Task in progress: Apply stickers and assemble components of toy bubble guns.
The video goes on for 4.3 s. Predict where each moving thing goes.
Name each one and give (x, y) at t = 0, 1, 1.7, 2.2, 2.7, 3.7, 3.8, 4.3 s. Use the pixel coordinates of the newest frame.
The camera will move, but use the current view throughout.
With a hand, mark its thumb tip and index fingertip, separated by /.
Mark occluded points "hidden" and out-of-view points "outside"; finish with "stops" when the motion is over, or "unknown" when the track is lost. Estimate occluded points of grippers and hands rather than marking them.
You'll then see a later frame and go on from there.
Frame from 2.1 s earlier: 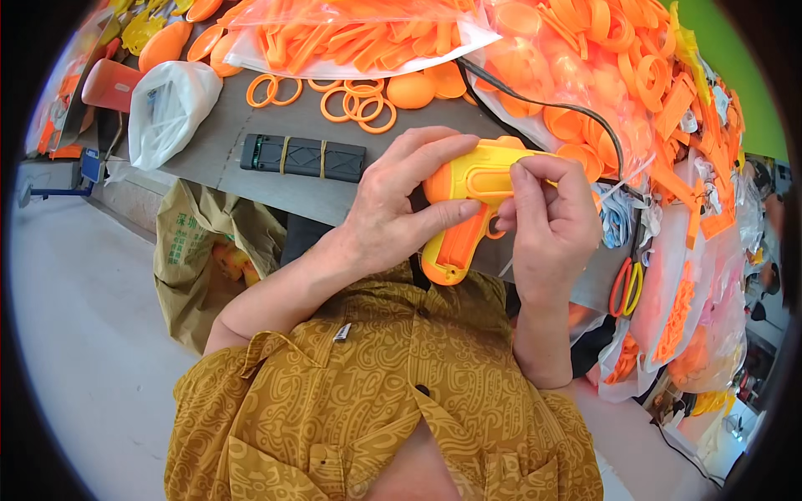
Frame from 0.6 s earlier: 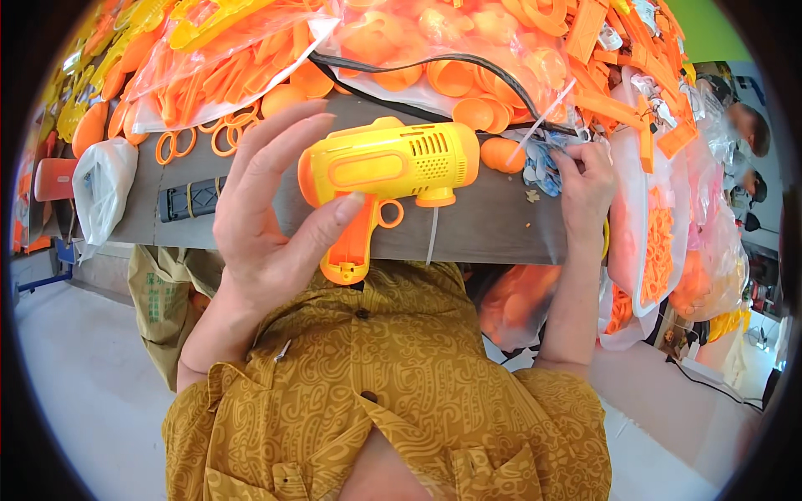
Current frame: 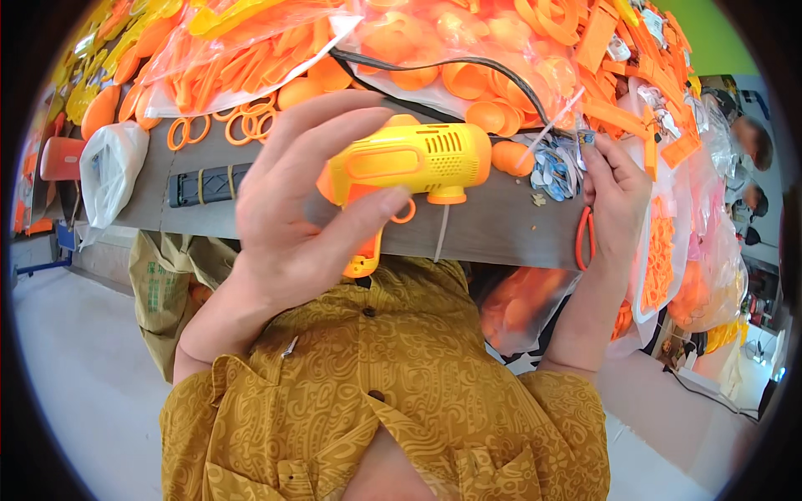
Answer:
yellow and orange toy bubble gun: (395, 169) (389, 175) (376, 185) (379, 185) (384, 182) (445, 171) (421, 157) (425, 175)
blue logo sticker: (586, 139) (474, 147) (402, 162) (402, 160) (399, 166) (379, 179) hidden hidden
left hand: (387, 199)/(377, 111) (351, 199)/(365, 155) (352, 203)/(378, 167) (353, 204)/(384, 169) (351, 205)/(380, 174) (374, 199)/(360, 141) (313, 161)/(314, 114) (386, 215)/(398, 161)
right hand: (585, 145)/(583, 137) (479, 162)/(484, 126) (411, 176)/(389, 117) (410, 178)/(407, 116) (428, 188)/(430, 145) (441, 204)/(480, 107) (351, 215)/(321, 168) outside

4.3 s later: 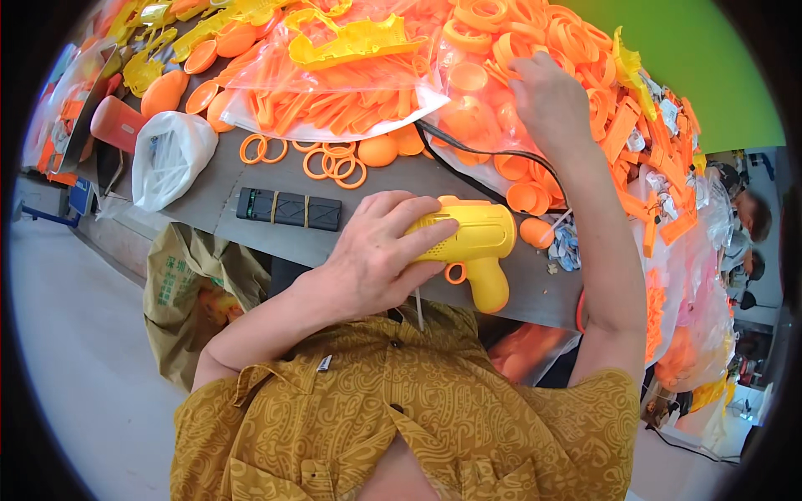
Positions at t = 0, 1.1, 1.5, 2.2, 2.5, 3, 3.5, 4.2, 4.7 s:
orange oval trim ring: hidden (525, 227) (464, 291) (462, 231) (470, 234) (472, 235) (477, 237) stops
blue logo sticker: hidden hidden hidden hidden hidden hidden (601, 233) (493, 278) (545, 235)
left hand: (430, 266)/(452, 224) (450, 263)/(458, 210) (455, 276)/(461, 252) (417, 261)/(459, 233) (415, 260)/(455, 225) (418, 255)/(448, 213) (433, 257)/(460, 205) (481, 284)/(454, 283) (454, 267)/(463, 236)
right hand: (514, 84)/(518, 74) (504, 220)/(510, 208) (473, 302)/(476, 282) (487, 248)/(473, 221) (521, 241)/(525, 215) (570, 231)/(582, 233) (604, 237)/(604, 234) (500, 294)/(506, 279) (530, 245)/(552, 214)

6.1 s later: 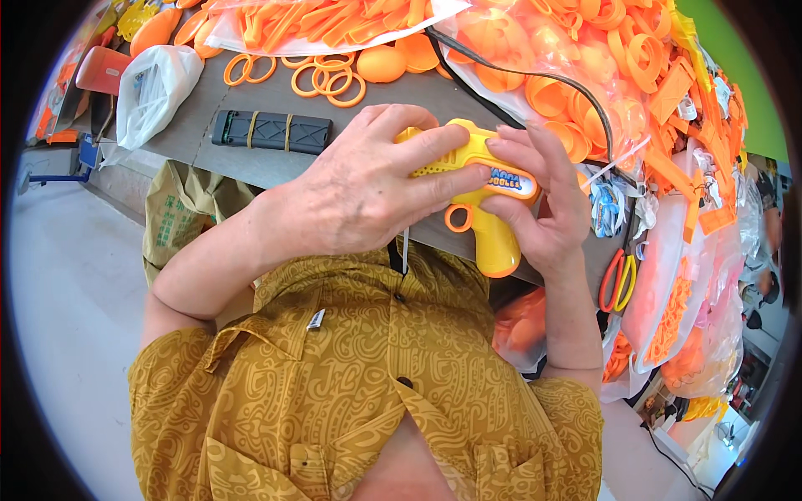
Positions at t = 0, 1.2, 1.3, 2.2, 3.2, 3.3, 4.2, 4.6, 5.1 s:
yellow and orange toy bubble gun: (479, 185) (485, 180) (486, 191) (224, 266) hidden hidden hidden hidden hidden
yellow gun shell half: hidden hidden hidden hidden hidden hidden hidden (506, 117) (469, 170)
left hand: (430, 203)/(489, 176) (442, 198)/(486, 123) (444, 219)/(487, 135) (199, 255)/(200, 252) outside outside unknown
right hand: (483, 197)/(524, 124) (535, 169)/(544, 125) (537, 184)/(545, 128) (379, 255)/(367, 211) (463, 210)/(456, 202) (462, 214)/(456, 205) (441, 214)/(438, 197) (582, 170)/(584, 119) (454, 207)/(482, 172)

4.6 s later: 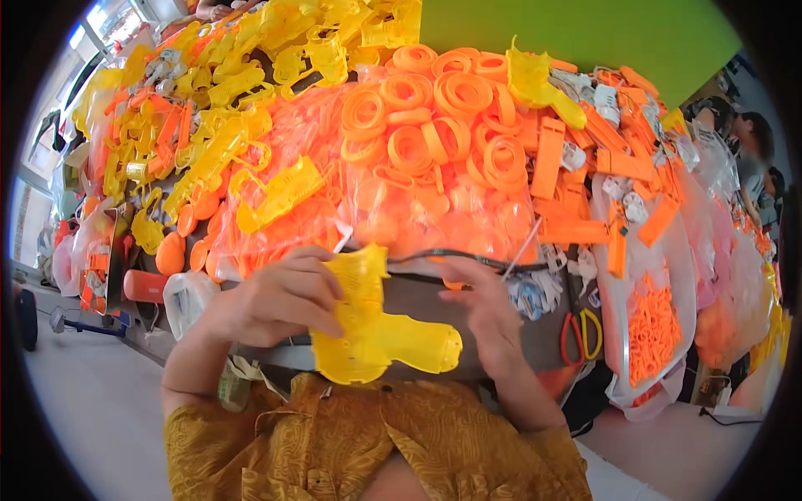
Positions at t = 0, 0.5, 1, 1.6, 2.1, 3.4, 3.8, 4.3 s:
yellow gun shell half: (370, 328) (399, 326) (401, 315) (406, 312) (403, 314) (390, 314) stops
white motor unit with wires: (633, 208) (633, 208) (633, 208) (654, 194) (640, 233) (352, 68) (364, 57) (350, 46)
left hand: (318, 324)/(337, 329) (380, 336)/(379, 284) (380, 301)/(394, 278) (388, 299)/(400, 271) (373, 306)/(375, 285) (353, 65)/(390, 81) (351, 61)/(394, 68) (350, 42)/(377, 55)
right hand: (459, 310)/(455, 268) (412, 346)/(420, 319) (621, 239)/(628, 225) (661, 193)/(660, 179) (631, 234)/(633, 209) (441, 132)/(450, 120) (377, 145)/(399, 112) (403, 137)/(410, 122)

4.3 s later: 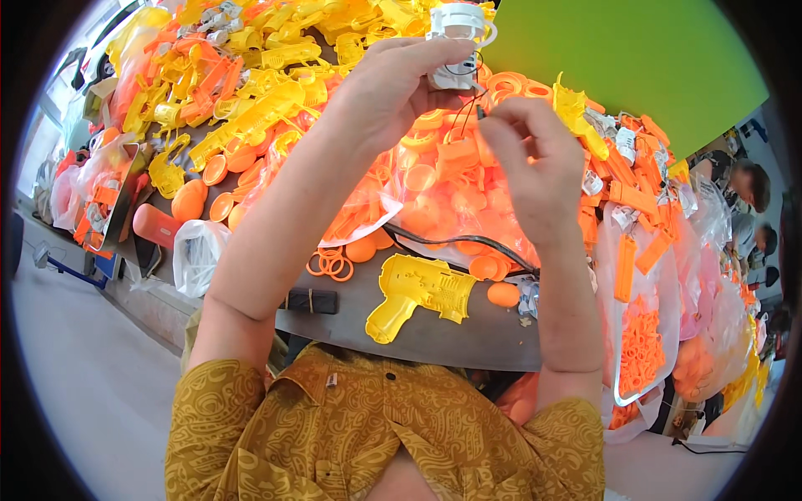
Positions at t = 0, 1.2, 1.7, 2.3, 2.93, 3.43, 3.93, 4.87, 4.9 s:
white motor unit with wires: (456, 43) (444, 67) (456, 82) (450, 213) (441, 278) (451, 280) (444, 273) stops
orange battery compartment: hidden (448, 166) (447, 162) (445, 185) (443, 211) stops
left hand: (462, 39)/(473, 56) (456, 63)/(463, 75) (453, 56)/(463, 73) (466, 225)/(461, 222) (451, 296)/(444, 271) (458, 300)/(455, 277) (456, 293)/(451, 271) (452, 287)/(449, 264) (452, 287)/(449, 264)
right hand: (485, 125)/(491, 116) (472, 170)/(473, 161) (477, 113)/(468, 118) (462, 263)/(460, 266) (457, 305)/(464, 304) (458, 310)/(460, 316) (448, 305)/(457, 312) (445, 295)/(455, 301) (447, 294)/(456, 300)

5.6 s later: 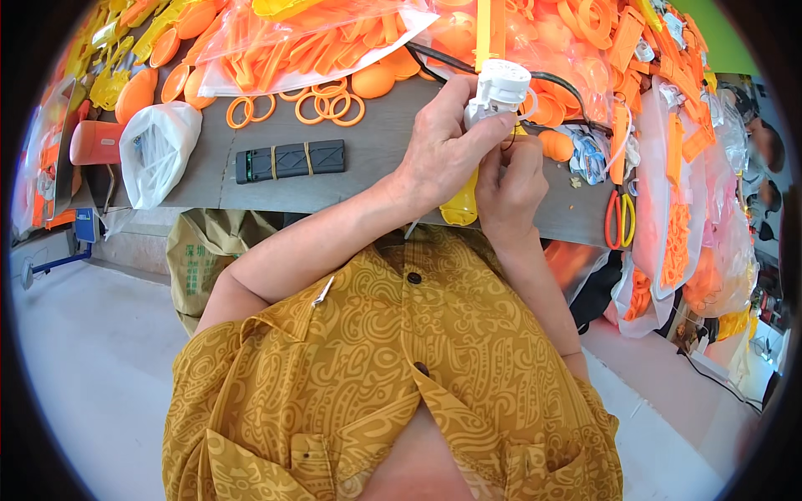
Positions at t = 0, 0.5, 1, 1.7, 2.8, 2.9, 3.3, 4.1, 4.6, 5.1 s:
white motor unit with wires: (499, 93) (499, 91) (495, 79) (500, 83) (511, 106) (510, 105) (506, 115) (516, 128) (492, 127) (493, 133)
orange battery compartment: (490, 31) (490, 31) (490, 31) (490, 31) (490, 31) (490, 31) (490, 31) (452, 98) (425, 148) (421, 136)
left hand: (509, 119)/(496, 102) (508, 115)/(501, 98) (510, 102)/(499, 100) (513, 104)/(501, 98) (510, 122)/(494, 97) (508, 121)/(493, 96) (502, 131)/(489, 83) (466, 51)/(478, 49) (431, 167)/(450, 114) (441, 147)/(429, 113)
right hand: (492, 137)/(504, 147) (491, 140)/(503, 149) (503, 137)/(510, 143) (493, 140)/(509, 143) (482, 163)/(488, 133) (481, 163)/(486, 133) (527, 110)/(523, 92) (551, 122)/(532, 108) (503, 124)/(500, 112) (507, 129)/(501, 118)

